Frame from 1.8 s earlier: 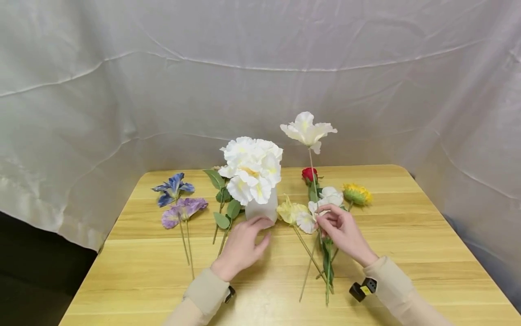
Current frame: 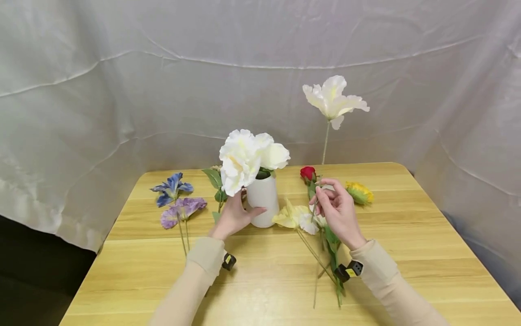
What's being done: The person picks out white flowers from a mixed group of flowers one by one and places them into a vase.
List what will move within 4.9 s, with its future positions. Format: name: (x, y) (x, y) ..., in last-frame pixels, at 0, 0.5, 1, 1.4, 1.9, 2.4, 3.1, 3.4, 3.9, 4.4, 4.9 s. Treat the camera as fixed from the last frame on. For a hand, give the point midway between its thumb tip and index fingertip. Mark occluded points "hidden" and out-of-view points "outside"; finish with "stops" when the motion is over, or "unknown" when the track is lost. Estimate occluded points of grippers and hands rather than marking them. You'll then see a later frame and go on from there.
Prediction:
white iris with yellow center: (333, 104) (334, 104) (339, 93) (330, 78) (340, 61) (333, 70) (312, 103) (314, 112) (292, 123) (276, 145) (260, 165)
right hand: (318, 188) (319, 190) (313, 179) (300, 166) (292, 147) (283, 147) (273, 157) (276, 156) (273, 160) unknown

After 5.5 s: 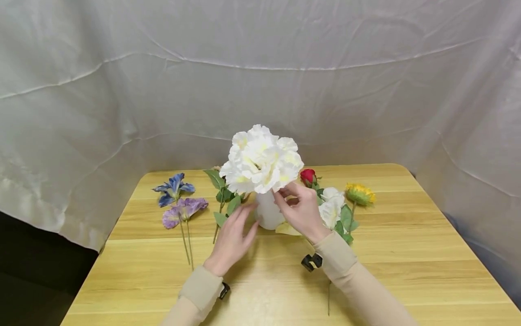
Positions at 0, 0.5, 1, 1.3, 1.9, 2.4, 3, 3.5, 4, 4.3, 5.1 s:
white iris with yellow center: (262, 166) (262, 166) (262, 166) (262, 166) (262, 166) (262, 166) (262, 166) (262, 166) (262, 166) (262, 166) (246, 155)
white iris with yellow center: (329, 214) (329, 214) (329, 214) (329, 214) (329, 214) (326, 214) (334, 207) (339, 198) (344, 180) (345, 165) (356, 135)
left hand: (259, 215) (263, 228) (286, 236) (291, 238) (295, 242) (293, 243) (292, 242) (293, 235) (297, 217) (300, 208) (266, 185)
right hand: (276, 194) (299, 208) (334, 225) (334, 240) (324, 251) (323, 249) (326, 241) (332, 227) (336, 207) (332, 192) (326, 157)

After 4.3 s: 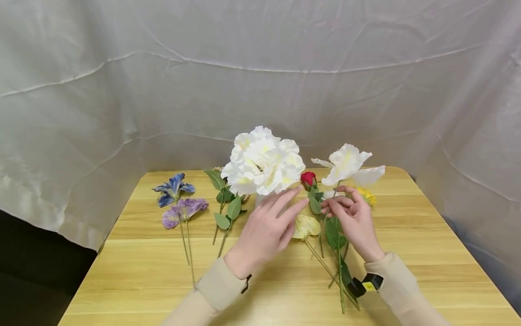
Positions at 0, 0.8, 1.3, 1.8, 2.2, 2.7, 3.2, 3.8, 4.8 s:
white iris with yellow center: (265, 168) (248, 156) (248, 153) (248, 152) (247, 152) stops
white iris with yellow center: (348, 168) (360, 139) (364, 137) (336, 136) (304, 140) (281, 152) (269, 162) (268, 164) (269, 170)
left hand: (302, 210) (268, 187) (261, 184) (259, 183) (257, 181) (256, 182) (245, 185) (242, 191) (244, 194)
right hand: (334, 194) (328, 159) (320, 152) (307, 154) (293, 160) (279, 166) (271, 174) (271, 187) (275, 189)

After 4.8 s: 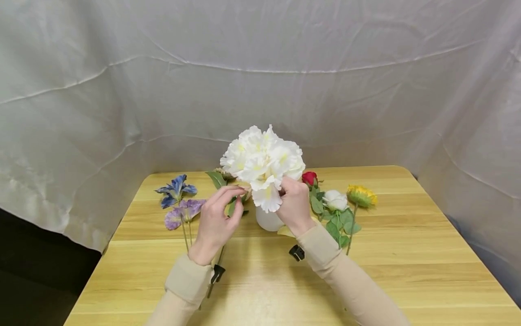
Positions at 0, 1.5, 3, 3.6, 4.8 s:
left hand: (244, 195) (298, 237) (322, 249) stops
right hand: (275, 189) (333, 216) (338, 237) stops

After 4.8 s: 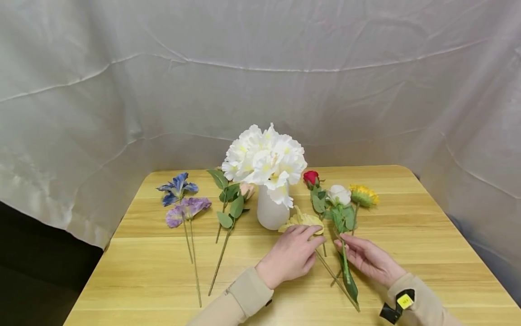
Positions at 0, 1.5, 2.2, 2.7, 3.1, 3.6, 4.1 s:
white iris with yellow center: (274, 168) (268, 161) (262, 158) stops
white rose with leafy stem: (339, 197) (379, 147) (408, 106) (409, 109) (392, 109) (325, 123) (312, 158)
left hand: (322, 245) (288, 187) (275, 184) (273, 185) stops
right hand: (343, 236) (336, 194) (324, 157) (311, 150) (304, 152) (289, 168) (287, 177)

